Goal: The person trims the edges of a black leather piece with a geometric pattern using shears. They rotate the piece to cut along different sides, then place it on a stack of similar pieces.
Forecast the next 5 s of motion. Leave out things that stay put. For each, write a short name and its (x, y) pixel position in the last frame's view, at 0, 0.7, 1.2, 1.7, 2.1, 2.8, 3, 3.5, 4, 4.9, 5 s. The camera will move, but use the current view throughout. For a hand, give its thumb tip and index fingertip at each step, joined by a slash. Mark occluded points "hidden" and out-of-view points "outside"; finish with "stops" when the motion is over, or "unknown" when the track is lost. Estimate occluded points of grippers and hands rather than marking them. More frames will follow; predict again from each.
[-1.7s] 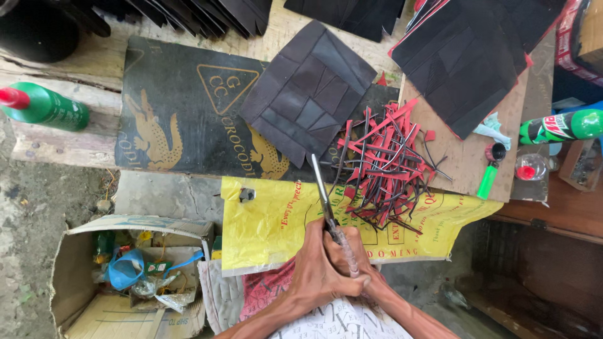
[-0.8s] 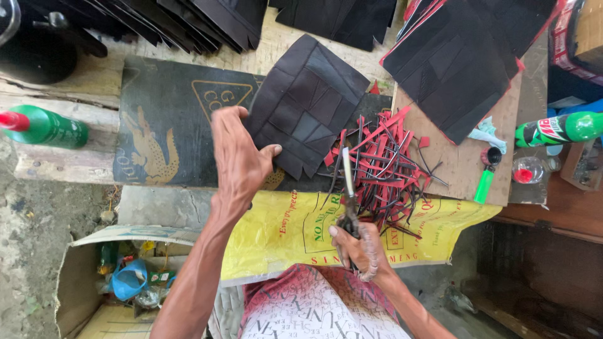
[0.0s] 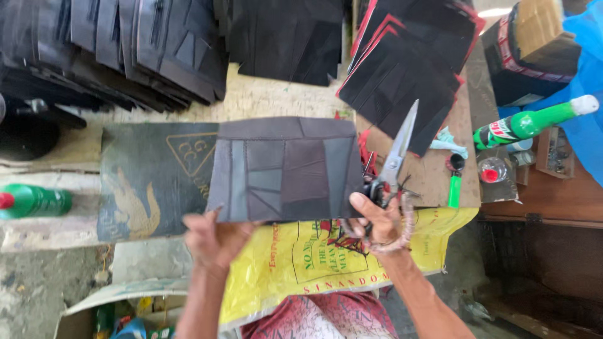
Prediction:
large metal shears with wrapped handle: (386, 182) (353, 159) (350, 193) (328, 232) (325, 228) (327, 228) (330, 226) (334, 219) (337, 220) stops
black patchwork leather piece: (285, 169) (256, 150) (250, 144) (256, 147) (258, 150) (258, 153) (263, 150) (265, 153) (268, 154) stops
left hand: (209, 224)/(229, 203) (286, 173)/(281, 155) (282, 172)/(275, 150) (292, 175)/(282, 152) (296, 178)/(287, 156) (298, 179)/(290, 160) (298, 180)/(291, 162) (311, 183)/(303, 174) (312, 182)/(307, 171) (310, 184)/(303, 167) (311, 185)/(303, 166)
right hand: (354, 200)/(361, 207) (327, 181)/(333, 193) (322, 215)/(326, 221) (320, 253)/(314, 254) (315, 247)/(311, 247) (317, 247)/(315, 252) (317, 245)/(319, 255) (327, 238)/(324, 244) (333, 249)/(330, 250) (338, 253)/(338, 259) (339, 253)/(339, 260)

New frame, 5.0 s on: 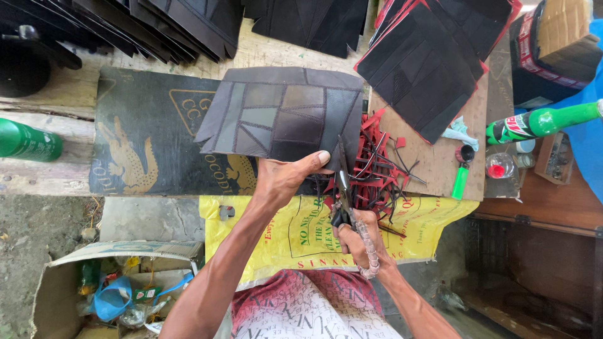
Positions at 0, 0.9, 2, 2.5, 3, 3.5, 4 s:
large metal shears with wrapped handle: (345, 198) (346, 197) (344, 210) (336, 218) (325, 218) (331, 217) (341, 244)
black patchwork leather piece: (285, 116) (289, 117) (275, 115) (266, 116) (266, 116) (266, 116) (295, 107)
left hand: (323, 154)/(316, 133) (324, 157)/(315, 137) (316, 149)/(310, 128) (314, 187)/(317, 181) (360, 280)/(318, 216) (313, 213)/(301, 184) (294, 135)/(293, 127)
right hand: (341, 227)/(340, 235) (345, 229)/(342, 233) (338, 228)/(338, 241) (329, 234)/(334, 254) (322, 241)/(330, 248) (325, 236)/(331, 256) (334, 265)/(345, 277)

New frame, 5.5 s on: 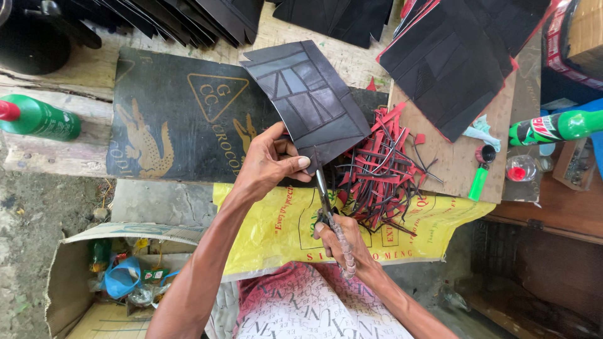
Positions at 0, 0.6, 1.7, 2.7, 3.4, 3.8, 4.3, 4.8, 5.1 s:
black patchwork leather piece: (307, 102) (306, 101) (308, 105) (296, 112) stops
left hand: (306, 159)/(306, 131) (306, 161)/(309, 133) (313, 165)/(314, 146) (315, 168)/(319, 151) (317, 171)/(319, 157) (318, 173)/(319, 160) (314, 173)/(313, 154) (315, 170)/(317, 169) (318, 173)/(320, 162)

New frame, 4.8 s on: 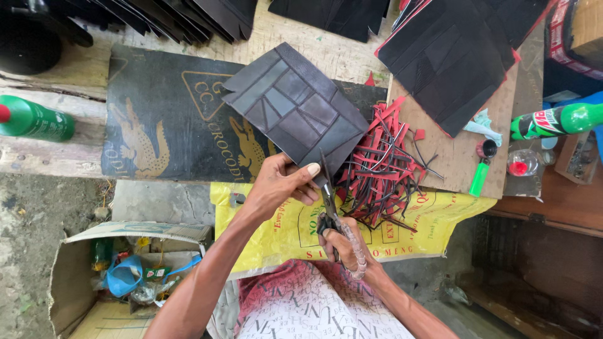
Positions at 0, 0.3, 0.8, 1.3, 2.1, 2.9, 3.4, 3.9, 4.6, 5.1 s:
large metal shears with wrapped handle: (330, 205) (333, 200) (331, 202) (333, 204) (333, 209) (330, 211) (334, 213) (345, 209) (359, 193) (349, 183)
black patchwork leather piece: (296, 106) (298, 110) (294, 112) (301, 112) (287, 104) (287, 98) (287, 98) (288, 94) (293, 104) outside
left hand: (315, 169)/(317, 167) (318, 171)/(319, 160) (318, 174)/(315, 165) (318, 176)/(316, 168) (315, 162)/(312, 152) (365, 297)/(321, 208) (362, 284)/(337, 216) (258, 101)/(227, 70) (275, 58)/(278, 35) outside
right hand: (328, 231)/(326, 243) (329, 229)/(328, 240) (326, 225)/(326, 237) (328, 232)/(327, 242) (328, 231)/(328, 243) (322, 236)/(328, 248) (325, 230)/(329, 239) (333, 224)/(341, 246) (353, 218)/(352, 213) (337, 227)/(339, 209)

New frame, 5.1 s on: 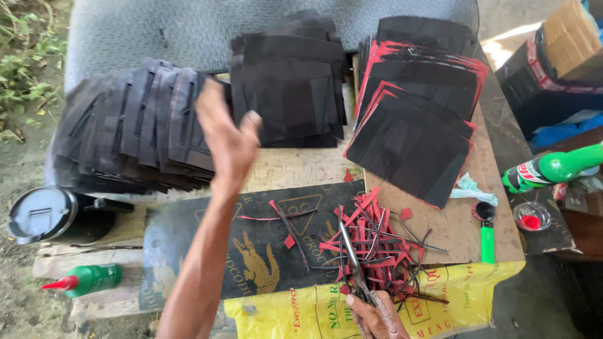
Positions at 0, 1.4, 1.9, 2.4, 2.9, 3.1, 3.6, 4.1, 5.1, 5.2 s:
large metal shears with wrapped handle: (357, 273) (381, 269) (391, 267) (355, 211) (337, 202) (338, 206) (357, 223) (337, 266) stops
black patchwork leather piece with red edges: (410, 149) (405, 145) (306, 96) (243, 193) (244, 203) (254, 204) (256, 201) (248, 204) (248, 208) (248, 209)
left hand: (253, 113)/(215, 84) (394, 120)/(410, 106) (312, 148)/(291, 113) (269, 224)/(255, 208) (280, 233)/(278, 219) (284, 234)/(283, 220) (293, 227)/(286, 210) (295, 229)/(283, 211) stops
right hand: (357, 323)/(351, 306) (373, 292)/(368, 290) (370, 289)/(371, 292) (323, 236)/(332, 248) (311, 235)/(319, 236) (315, 235)/(323, 238) (350, 248)/(333, 242) (327, 292)/(323, 288) (332, 289)/(333, 298) (334, 290)/(334, 300)

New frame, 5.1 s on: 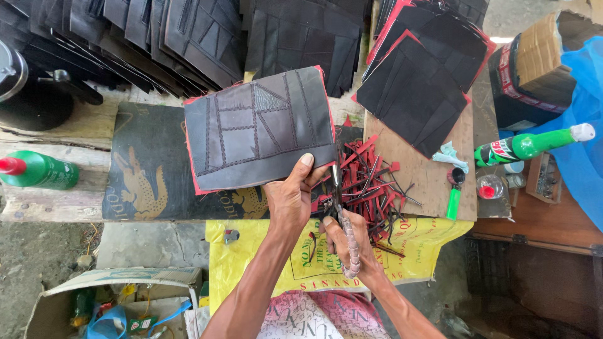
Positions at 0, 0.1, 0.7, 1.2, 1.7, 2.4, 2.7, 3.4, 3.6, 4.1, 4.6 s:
large metal shears with wrapped handle: (336, 200) (337, 200) (337, 201) (339, 209) (344, 212) (345, 218) (349, 220) (353, 223) (353, 223) (361, 221) (361, 224)
black patchwork leather piece with red edges: (261, 130) (261, 131) (256, 132) (248, 145) (261, 160) (274, 167) (268, 174) (278, 182) (280, 182) (291, 189) (291, 188)
left hand: (308, 159)/(295, 142) (308, 158)/(296, 142) (308, 159)/(299, 145) (303, 176)/(301, 167) (312, 190)/(311, 179) (311, 196)/(308, 181) (314, 203)/(316, 196) (318, 216)/(313, 201) (317, 215)/(320, 204) (322, 224)/(323, 212) (323, 225)/(325, 211)
right hand: (330, 221)/(326, 231) (330, 223)/(326, 233) (331, 226)/(330, 239) (330, 236)/(329, 246) (335, 234)/(333, 244) (337, 245)/(335, 256) (338, 240)/(335, 250) (341, 238)/(340, 254) (340, 241)/(339, 252) (346, 238)/(345, 241) (349, 238)/(344, 244)

